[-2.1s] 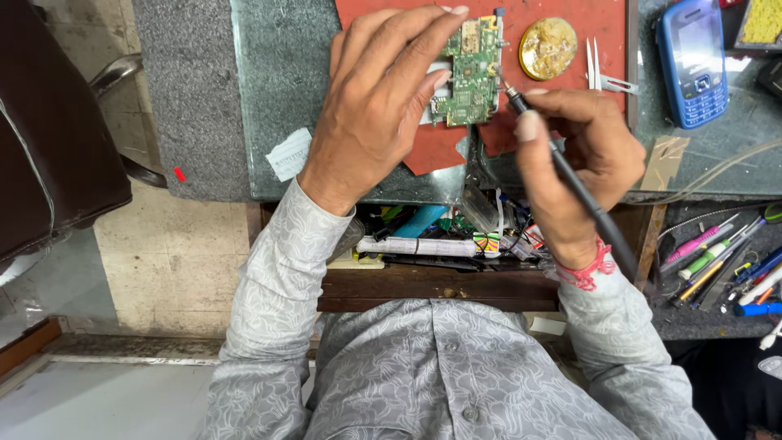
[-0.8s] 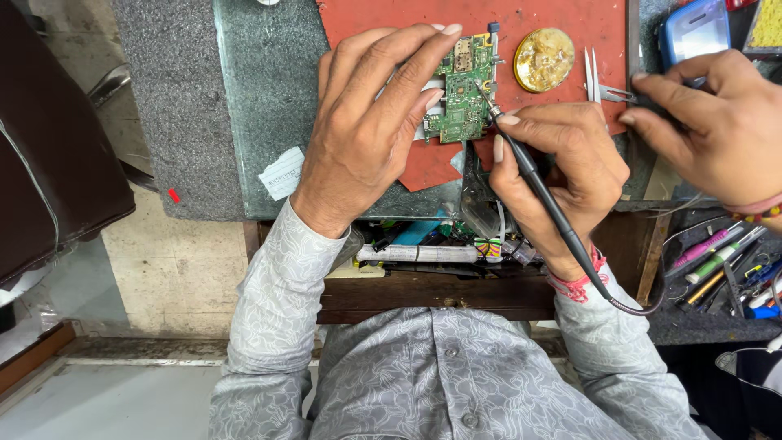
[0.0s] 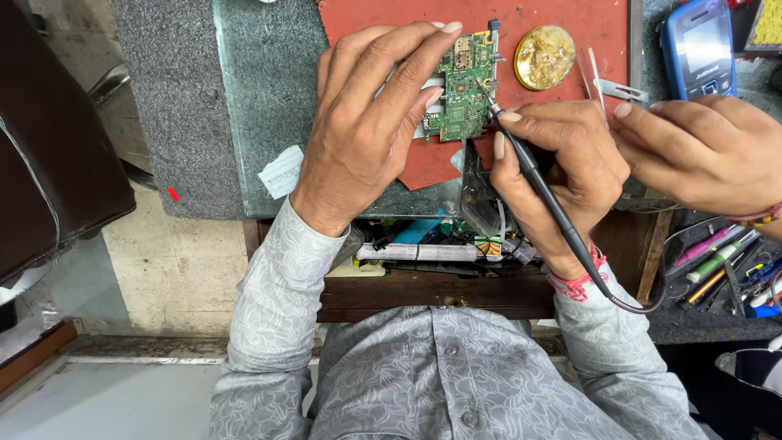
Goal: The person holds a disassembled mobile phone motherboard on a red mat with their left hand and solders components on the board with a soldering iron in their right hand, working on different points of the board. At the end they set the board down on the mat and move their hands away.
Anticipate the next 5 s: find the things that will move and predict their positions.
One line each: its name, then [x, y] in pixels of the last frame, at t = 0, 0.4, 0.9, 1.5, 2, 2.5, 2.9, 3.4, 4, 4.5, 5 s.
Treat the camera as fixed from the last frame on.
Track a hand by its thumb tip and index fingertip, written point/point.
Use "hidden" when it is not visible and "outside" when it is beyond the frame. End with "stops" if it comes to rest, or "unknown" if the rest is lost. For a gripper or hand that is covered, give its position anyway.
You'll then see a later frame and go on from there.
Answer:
green phone motherboard clamped in white holder: [466, 86] [465, 84] [465, 84] [464, 84] [464, 83] [451, 128] [444, 125] [441, 125] [448, 99] stops
black soldering iron: [536, 180] [537, 178] [538, 180] [537, 179] [534, 182] [578, 185] [569, 195] [544, 200] [534, 197] [531, 193] [526, 191]
left hand: [434, 96]/[447, 38] [433, 95]/[445, 37] [436, 94]/[445, 35] [435, 94]/[445, 35] [426, 95]/[442, 36] [404, 97]/[464, 49] [436, 76]/[503, 53] [444, 174]/[405, 41] [438, 145]/[429, 32] [441, 148]/[429, 30] [444, 151]/[430, 20]
right hand: [500, 135]/[513, 118] [500, 133]/[514, 116] [497, 134]/[514, 121] [500, 135]/[515, 118] [497, 136]/[512, 119] [550, 139]/[549, 125] [551, 146]/[530, 146] [502, 159]/[514, 146] [496, 160]/[515, 148] [486, 156]/[513, 144] [482, 156]/[510, 144]

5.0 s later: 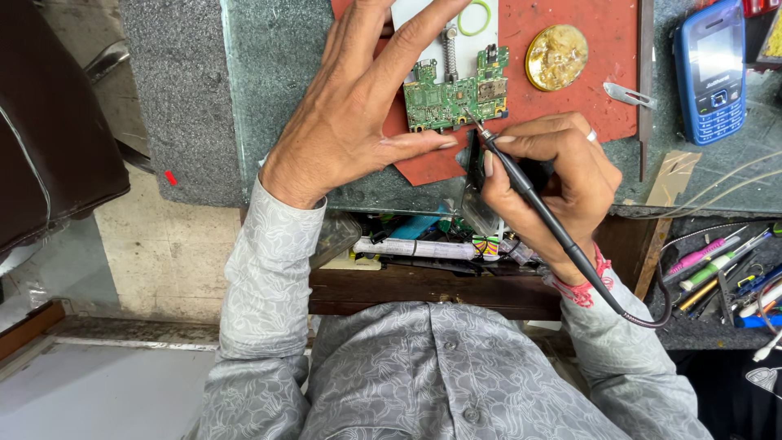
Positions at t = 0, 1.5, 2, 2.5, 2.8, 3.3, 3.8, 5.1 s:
black soldering iron: [528, 193] [531, 193] [531, 194] [530, 193] [530, 192] [530, 193] [530, 193] [600, 161]
right hand: [485, 156]/[513, 145] [484, 157]/[513, 147] [485, 157]/[513, 149] [485, 157]/[511, 146] [484, 155]/[510, 145] [485, 156]/[509, 145] [486, 156]/[510, 145] [573, 109]/[598, 110]

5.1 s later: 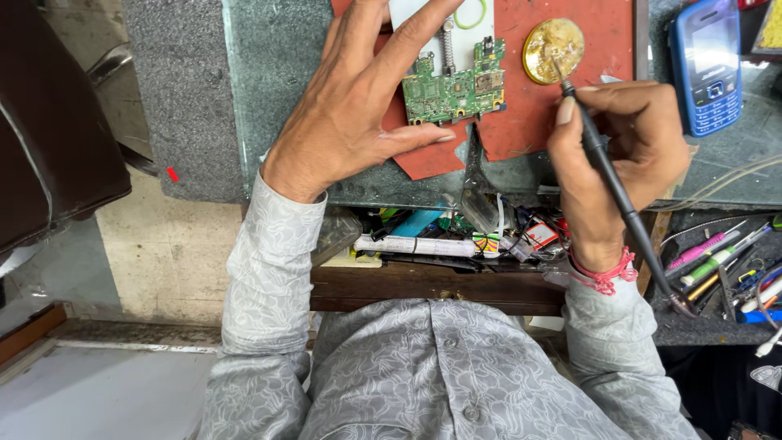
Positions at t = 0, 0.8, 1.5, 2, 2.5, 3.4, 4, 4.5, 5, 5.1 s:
black soldering iron: [596, 154] [583, 159] [523, 196] [518, 194] stops
right hand: [569, 103]/[593, 104] [550, 108]/[566, 111] [490, 157]/[514, 150] [481, 155]/[504, 148] stops

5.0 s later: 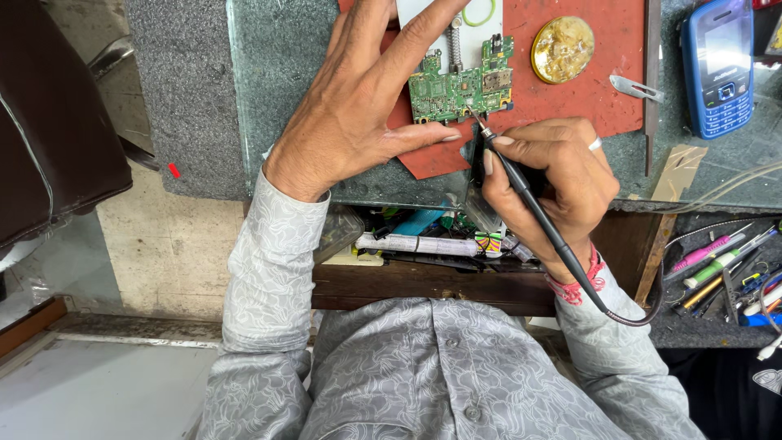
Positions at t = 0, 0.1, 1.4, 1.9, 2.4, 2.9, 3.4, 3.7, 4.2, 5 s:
right hand: [483, 153]/[507, 146] [483, 153]/[507, 146] [484, 151]/[509, 140] [485, 153]/[507, 145] [485, 150]/[507, 142] [487, 155]/[508, 145] [487, 152]/[510, 145] [484, 152]/[506, 145] [484, 154]/[506, 146] [500, 148]/[523, 140]

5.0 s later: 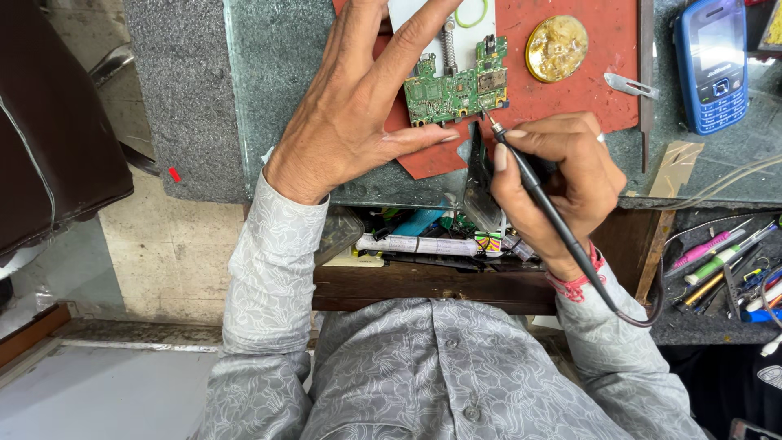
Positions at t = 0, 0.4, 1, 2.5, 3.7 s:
left hand: [445, 140]/[440, 10] [442, 136]/[438, 5] [442, 135]/[442, 7] [445, 133]/[439, 1] [444, 126]/outside
right hand: [498, 148]/[520, 139] [502, 144]/[518, 137] [495, 148]/[514, 134] [492, 143]/[515, 131] [496, 130]/[517, 126]

